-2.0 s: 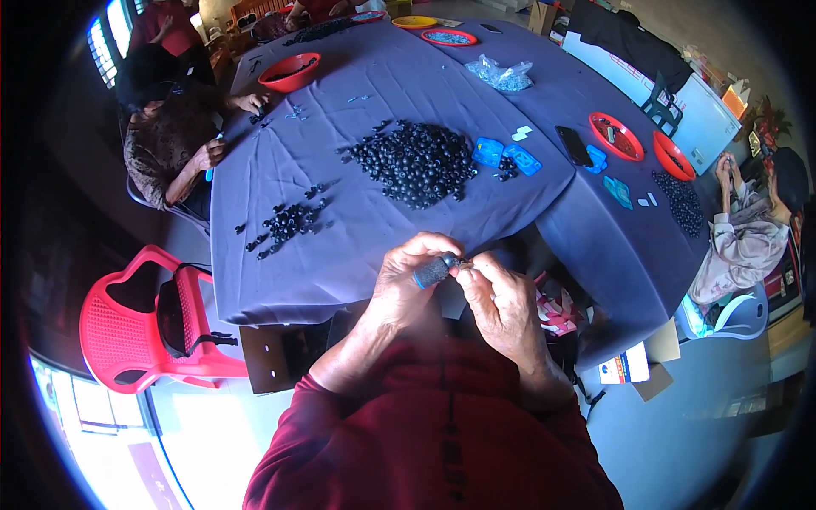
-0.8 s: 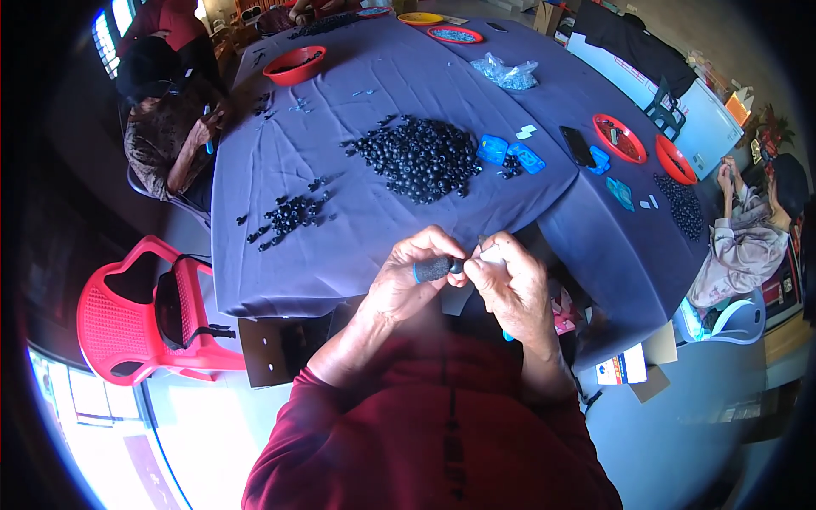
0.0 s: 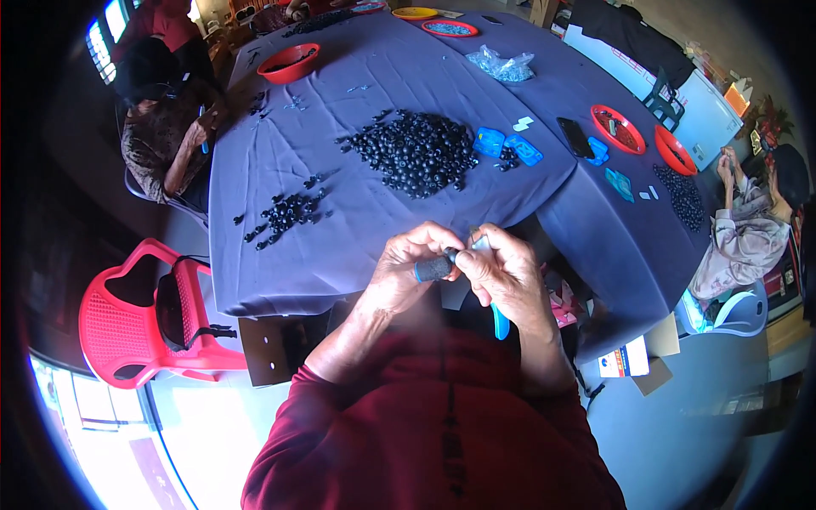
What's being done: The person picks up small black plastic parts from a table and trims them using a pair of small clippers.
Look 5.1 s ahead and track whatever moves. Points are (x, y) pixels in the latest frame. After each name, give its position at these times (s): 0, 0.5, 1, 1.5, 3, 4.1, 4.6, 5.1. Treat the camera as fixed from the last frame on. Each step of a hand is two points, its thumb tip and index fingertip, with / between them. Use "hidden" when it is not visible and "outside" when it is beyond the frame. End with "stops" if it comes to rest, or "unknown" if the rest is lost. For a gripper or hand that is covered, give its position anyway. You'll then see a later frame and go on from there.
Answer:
blue-handled trimming tool: (492, 288) (491, 290) (463, 254) (464, 253) (457, 252) (475, 251) (480, 242) (486, 253)
small black plastic part: hidden hidden hidden hidden hidden hidden (387, 135) (439, 226)
left hand: (442, 265)/(453, 245) (445, 265)/(449, 250) (430, 258)/(448, 246) (437, 262)/(450, 244) (431, 251)/(448, 239) (334, 149)/(343, 140) (379, 136)/(385, 131) (417, 229)/(443, 218)
right hand: (460, 255)/(469, 260) (464, 255)/(467, 263) (469, 260)/(466, 269) (468, 261)/(466, 268) (459, 258)/(457, 264) (477, 251)/(475, 267) (480, 243)/(478, 257) (492, 256)/(483, 269)

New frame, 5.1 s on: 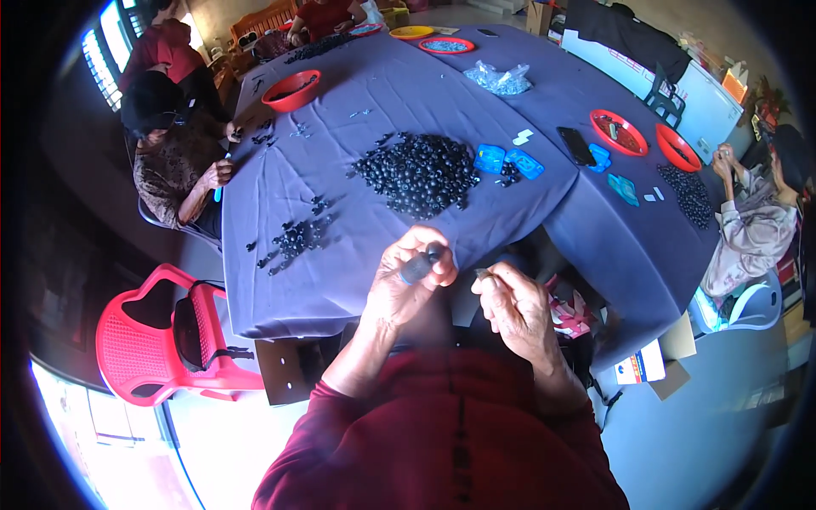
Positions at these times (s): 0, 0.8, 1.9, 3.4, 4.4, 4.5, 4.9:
blue-handled trimming tool: (483, 274) (465, 275) (452, 281) (442, 264) (449, 268) (451, 261) (470, 315)
small black plastic part: (435, 251) (431, 268) (446, 277) (421, 263) (422, 267) (418, 264) (433, 282)
left hand: (413, 256)/(439, 243) (407, 267)/(437, 260) (445, 285)/(448, 269) (412, 276)/(425, 259) (417, 274)/(428, 260) (411, 271)/(426, 258) (424, 290)/(436, 273)
right hand: (488, 277)/(482, 290) (472, 279)/(468, 287) (451, 289)/(459, 290) (444, 273)/(447, 276) (451, 271)/(445, 283) (452, 266)/(449, 279) (436, 283)/(446, 284)

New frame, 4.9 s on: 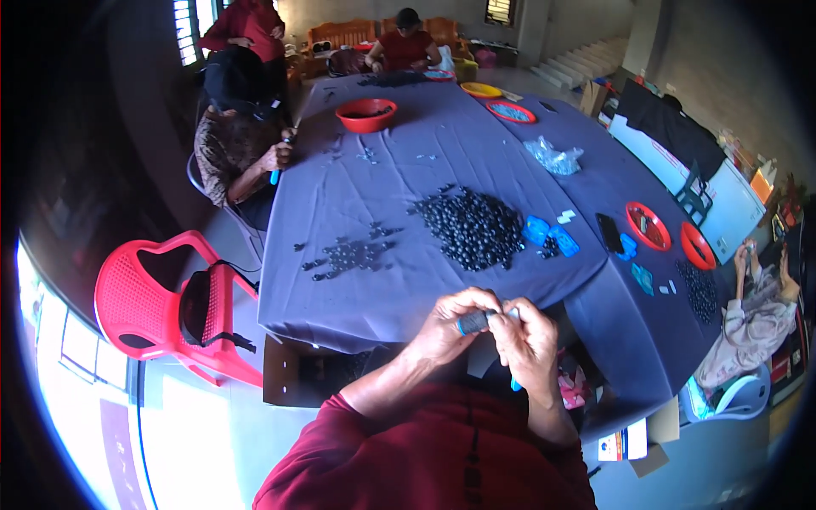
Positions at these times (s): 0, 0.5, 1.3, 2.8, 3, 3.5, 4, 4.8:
blue-handled trimming tool: (515, 349) (514, 349) (517, 345) (525, 310) (520, 307) (519, 309) (510, 312) (511, 311)
left hand: (484, 321)/(494, 309) (486, 313)/(497, 308) (389, 217)/(391, 209) (493, 298)/(510, 292) (498, 306)/(509, 294) (504, 310)/(510, 296) (506, 314)/(512, 302) (499, 307)/(506, 293)
right hand: (494, 318)/(499, 321) (500, 313)/(500, 320) (505, 312)/(501, 326) (530, 314)/(520, 323) (524, 313)/(516, 317) (523, 314)/(516, 319) (511, 319)/(514, 326) (515, 315)/(516, 321)

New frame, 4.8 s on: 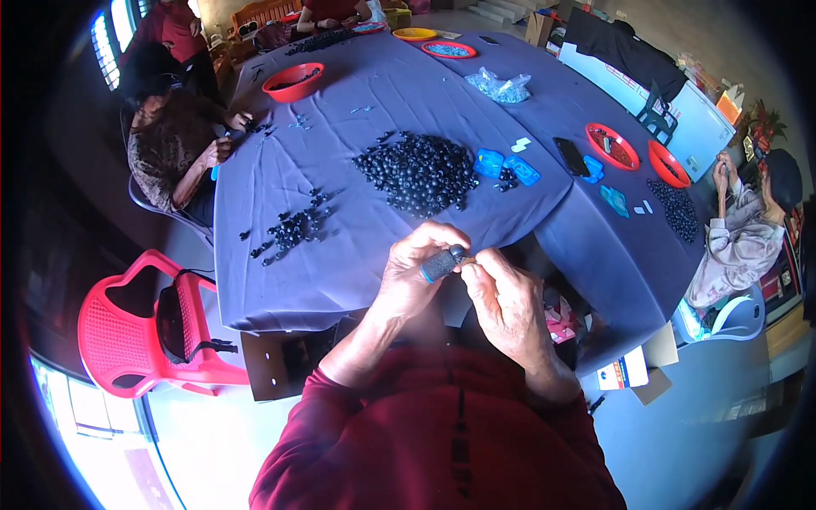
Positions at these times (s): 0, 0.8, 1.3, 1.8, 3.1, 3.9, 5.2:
blue-handled trimming tool: (467, 261) (465, 259) (487, 252) (499, 245) (508, 301) (506, 298) (477, 254)
small black plastic part: (456, 252) (462, 253) (474, 248) (474, 250) (473, 265) (458, 250) (461, 249)
left hand: (453, 260)/(458, 242) (459, 259)/(462, 243) (466, 259)/(477, 245) (461, 260)/(480, 247) (467, 273)/(479, 260) (442, 250)/(463, 246) (454, 265)/(461, 241)
right hand: (472, 266)/(476, 272) (468, 269)/(475, 274) (488, 259)/(488, 265) (493, 255)/(496, 263) (485, 264)/(489, 275) (489, 262)/(486, 267) (478, 262)/(487, 272)

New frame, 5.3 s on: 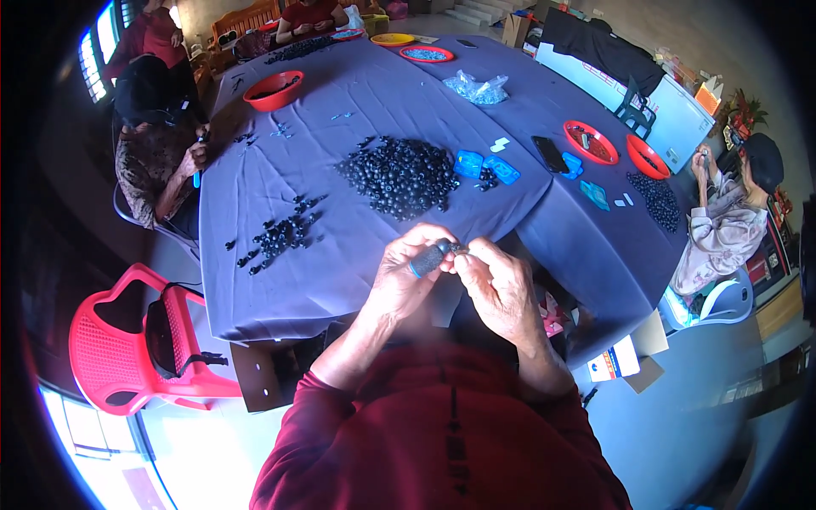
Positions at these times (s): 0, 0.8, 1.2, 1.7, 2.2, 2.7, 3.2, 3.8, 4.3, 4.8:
blue-handled trimming tool: (462, 251) (465, 251) (478, 250) (479, 261) (487, 274) (485, 265) (477, 285) (483, 289) (487, 292) (486, 281)
small black plastic part: (445, 247) (450, 253) (441, 258) (460, 263) (462, 258) (458, 257) hidden hidden hidden hidden
left hand: (438, 263)/(445, 240) (441, 263)/(453, 248) (433, 263)/(452, 259) (448, 273)/(458, 248) (450, 268)/(457, 247) (450, 260)/(453, 248) (310, 214)/(309, 212) (328, 169)/(330, 166) (331, 170)/(330, 168) (394, 189)/(411, 185)
right hand: (462, 259)/(471, 267) (466, 261)/(466, 271) (471, 260)/(469, 266) (462, 271)/(462, 248) (466, 265)/(471, 245) (462, 263)/(466, 245) (461, 252)/(458, 251) (469, 254)/(465, 264) (474, 258)/(469, 268) (483, 251)/(474, 264)

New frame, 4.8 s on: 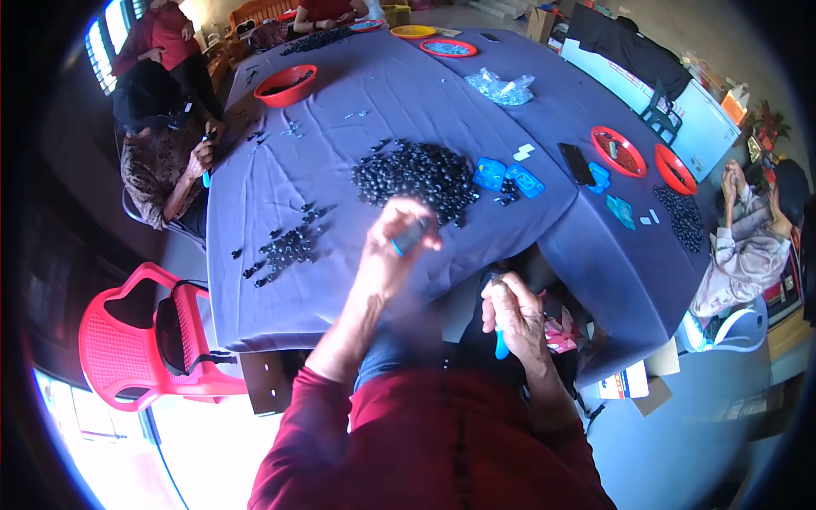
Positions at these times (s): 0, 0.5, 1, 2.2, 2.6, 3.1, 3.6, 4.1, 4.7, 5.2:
blue-handled trimming tool: (498, 316) (489, 288) (476, 299) (492, 303) (490, 301) (492, 300) (496, 318) (494, 320) (488, 318) (504, 319)
small black plastic part: (425, 223) (456, 285) (458, 296) (451, 310) (451, 301) (460, 311) (464, 302) hidden hidden hidden
left hand: (402, 218)/(422, 210) (447, 290)/(459, 274) (452, 309)/(462, 286) (434, 316)/(464, 301) (430, 300)/(461, 291) (448, 311)/(464, 295) (453, 312)/(467, 291) (390, 245)/(395, 234) (333, 183)/(333, 180) (349, 183)/(347, 181)
right hand: (498, 285)/(487, 296) (494, 296)/(484, 307) (481, 308)/(482, 314) (495, 312)/(484, 318) (475, 314)/(485, 307) (467, 314)/(484, 306) (474, 303)/(484, 295) (477, 283)/(475, 290) (471, 284)/(472, 295) (489, 283)/(490, 296)

